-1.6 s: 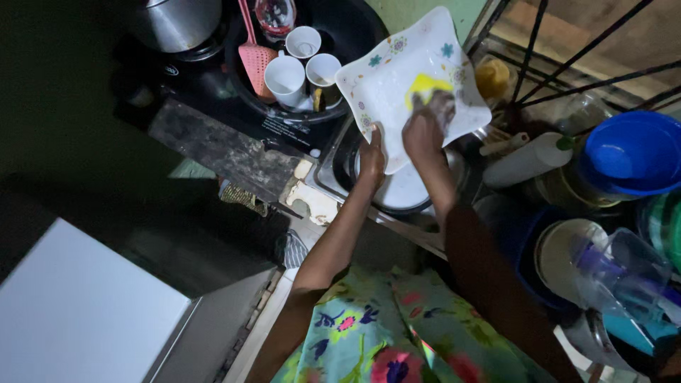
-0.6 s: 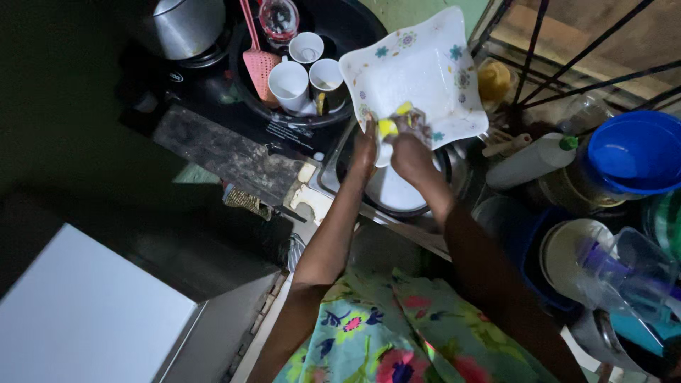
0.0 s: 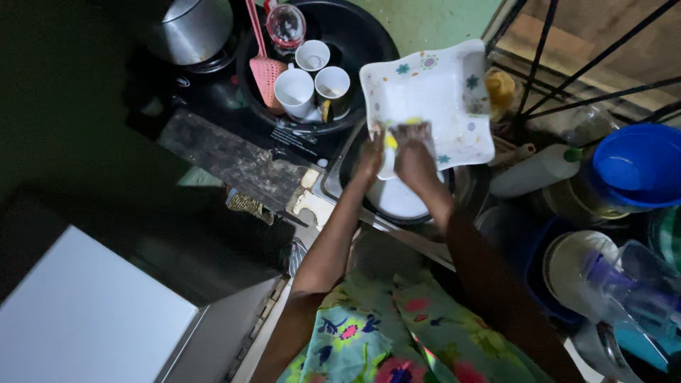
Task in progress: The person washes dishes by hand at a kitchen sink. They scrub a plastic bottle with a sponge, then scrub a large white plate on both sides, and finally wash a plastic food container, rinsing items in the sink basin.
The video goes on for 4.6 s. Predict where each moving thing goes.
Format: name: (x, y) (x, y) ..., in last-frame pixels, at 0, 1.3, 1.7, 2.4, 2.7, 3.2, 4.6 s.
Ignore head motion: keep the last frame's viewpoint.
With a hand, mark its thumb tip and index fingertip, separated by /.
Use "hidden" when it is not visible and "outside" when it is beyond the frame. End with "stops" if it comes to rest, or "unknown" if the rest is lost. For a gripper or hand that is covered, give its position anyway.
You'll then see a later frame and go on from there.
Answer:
square white floral plate: (426, 109) (434, 115) (431, 122) (430, 110) (431, 114) (427, 125) (435, 125)
yellow sponge: (402, 133) (389, 125) (404, 116) (395, 103) (408, 105) (401, 112) (406, 106)
left hand: (381, 130)/(383, 145) (364, 122)/(387, 119) (364, 128)/(392, 129) (379, 137)/(399, 132) (379, 137)/(397, 133) (364, 128)/(385, 127) (383, 136)/(398, 135)
right hand: (401, 150)/(393, 126) (387, 135)/(384, 115) (408, 134)/(394, 119) (384, 131)/(386, 107) (390, 132)/(394, 110) stops

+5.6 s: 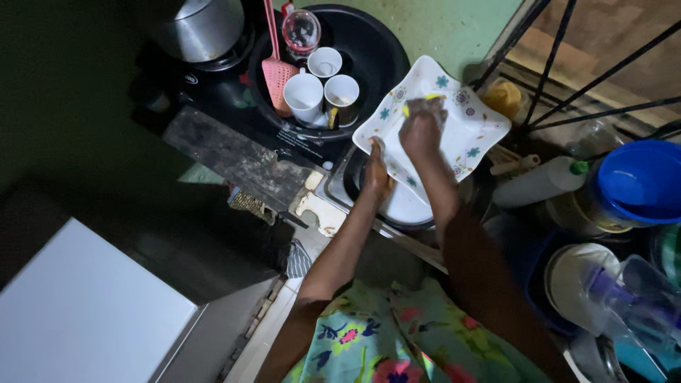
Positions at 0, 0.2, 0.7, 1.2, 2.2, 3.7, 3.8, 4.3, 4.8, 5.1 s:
square white floral plate: (432, 133) (433, 125) (437, 135) (437, 133) (438, 140) (433, 136) (432, 136) (435, 126) (434, 137) (450, 122)
yellow sponge: (419, 106) (409, 114) (419, 113) (426, 104) (421, 98) (396, 146) (393, 134) (398, 121) (401, 145) (414, 99)
left hand: (371, 141)/(389, 142) (371, 135)/(392, 131) (380, 146)/(399, 144) (377, 145)/(396, 140) (367, 138)/(390, 144) (354, 124)/(380, 120) (356, 125)/(382, 121) (364, 131)/(387, 128) (380, 129)/(406, 133) (391, 137)/(412, 138)
right hand: (408, 120)/(406, 106) (399, 131)/(396, 118) (411, 129)/(409, 113) (416, 119)/(415, 104) (410, 105)/(415, 93) (398, 160)/(386, 149) (390, 150)/(385, 138) (390, 136)/(392, 121) (404, 160)/(392, 148) (407, 125)/(402, 106)

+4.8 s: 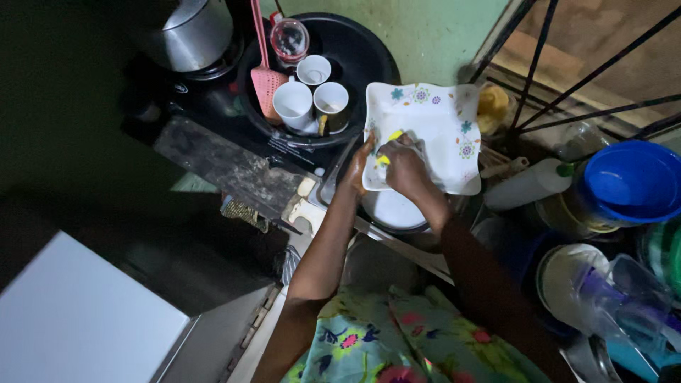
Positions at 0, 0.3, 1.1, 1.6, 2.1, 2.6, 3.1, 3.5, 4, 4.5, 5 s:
square white floral plate: (422, 138) (437, 123) (429, 131) (437, 138) (437, 134) (431, 120) (435, 140) (429, 139) (431, 136) (430, 137) (429, 126)
yellow sponge: (389, 148) (401, 102) (412, 103) (413, 103) (396, 111) (380, 127) (383, 120) (389, 125) (386, 124) (380, 142) (382, 133)
left hand: (369, 132)/(395, 136) (380, 140)/(401, 141) (371, 142)/(391, 139) (373, 139)/(391, 138) (374, 140)/(385, 139) (363, 130)/(382, 132) (367, 132)/(390, 134) (372, 138)/(389, 138) (372, 137)/(384, 134) (360, 131)/(386, 127) (359, 138)/(384, 132)
right hand: (394, 163)/(381, 151) (395, 128)/(389, 110) (402, 114)/(403, 99) (403, 106)/(414, 95) (393, 120)/(398, 105) (375, 136)/(374, 121) (377, 130)/(378, 117) (381, 140)/(382, 133) (379, 134)/(383, 123) (381, 146)/(378, 141) (389, 134)/(384, 128)

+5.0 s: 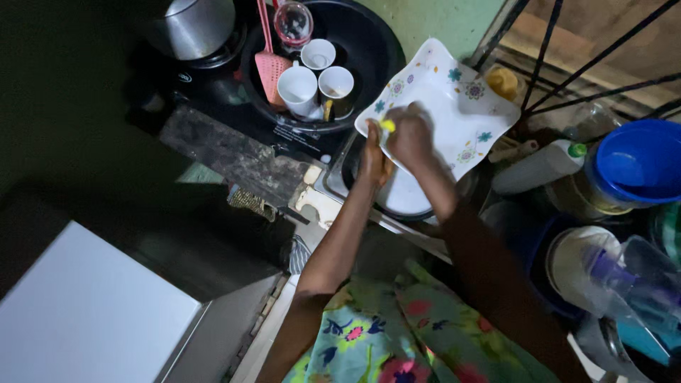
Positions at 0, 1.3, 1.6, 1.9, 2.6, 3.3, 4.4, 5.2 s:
square white floral plate: (437, 119) (437, 121) (435, 126) (443, 132) (434, 119) (432, 121) (442, 127) (431, 114)
yellow sponge: (389, 126) (385, 120) (394, 115) (387, 119) (380, 129) (395, 134) (393, 116) (393, 141)
left hand: (365, 130)/(391, 125) (349, 123)/(382, 114) (352, 126)/(394, 119) (354, 122)/(388, 116) (350, 116)/(381, 105) (359, 126)/(393, 129) (375, 137)/(397, 139) (372, 124)/(386, 129)
right hand: (396, 127)/(392, 120) (389, 124)/(386, 112) (394, 118)/(390, 105) (381, 127)/(378, 114) (380, 133)/(377, 124) (402, 153)/(387, 146) (393, 127)/(389, 109) (392, 153)/(384, 140)

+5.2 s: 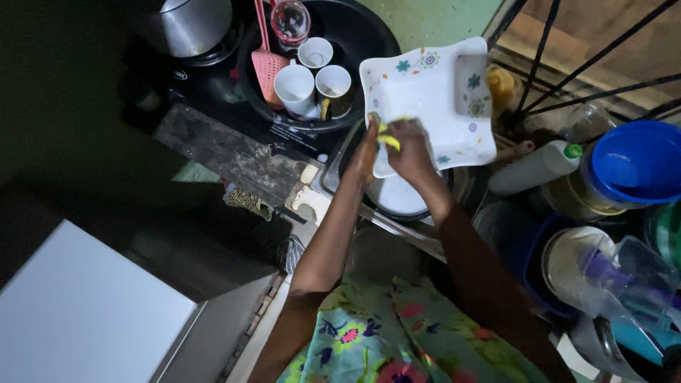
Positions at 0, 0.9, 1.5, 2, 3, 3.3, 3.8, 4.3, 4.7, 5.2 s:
square white floral plate: (428, 109) (428, 116) (426, 115) (429, 113) (423, 120) (433, 125) (415, 148) (392, 181) (398, 187) (411, 173)
yellow sponge: (389, 136) (409, 126) (384, 145) (384, 142) (402, 136) (424, 100) (424, 163) (417, 199) (412, 187) (419, 166)
left hand: (368, 119)/(383, 123) (374, 126)/(384, 126) (360, 121)/(388, 124) (356, 123)/(388, 121) (358, 127)/(384, 125) (363, 133)/(387, 129) (390, 136)/(396, 119) (374, 161)/(369, 158) (353, 189)/(361, 191) (360, 169)/(380, 175)
right hand: (388, 148)/(381, 135) (406, 145)/(397, 126) (383, 149)/(378, 131) (384, 146)/(378, 131) (401, 152)/(398, 137) (404, 129)/(406, 107) (424, 157)/(424, 150) (418, 185)/(414, 182) (410, 188)/(417, 179) (442, 166)/(448, 159)

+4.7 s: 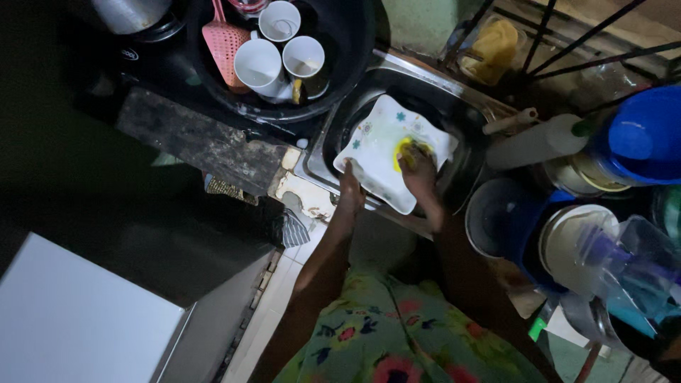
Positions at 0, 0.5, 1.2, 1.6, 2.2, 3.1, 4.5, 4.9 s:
square white floral plate: (395, 153) (408, 140) (415, 136) (423, 137) (425, 146) (416, 135) (414, 130) (410, 134)
yellow sponge: (410, 154) (416, 132) (383, 122) (383, 103) (393, 94) (377, 119) (370, 125) (396, 100)
left hand: (346, 158)/(356, 158) (352, 139)/(374, 143) (359, 130)/(381, 131) (373, 132)/(376, 126) (375, 130)/(379, 129) (360, 119)/(375, 121) (356, 129)/(371, 127) (358, 139)/(363, 136)
right hand: (407, 155)/(415, 145) (442, 130)/(448, 122) (381, 145)/(376, 119) (374, 133)/(366, 108) (382, 124)/(376, 98) (373, 138)/(373, 111) (366, 139)/(366, 124) (386, 119)/(391, 93)

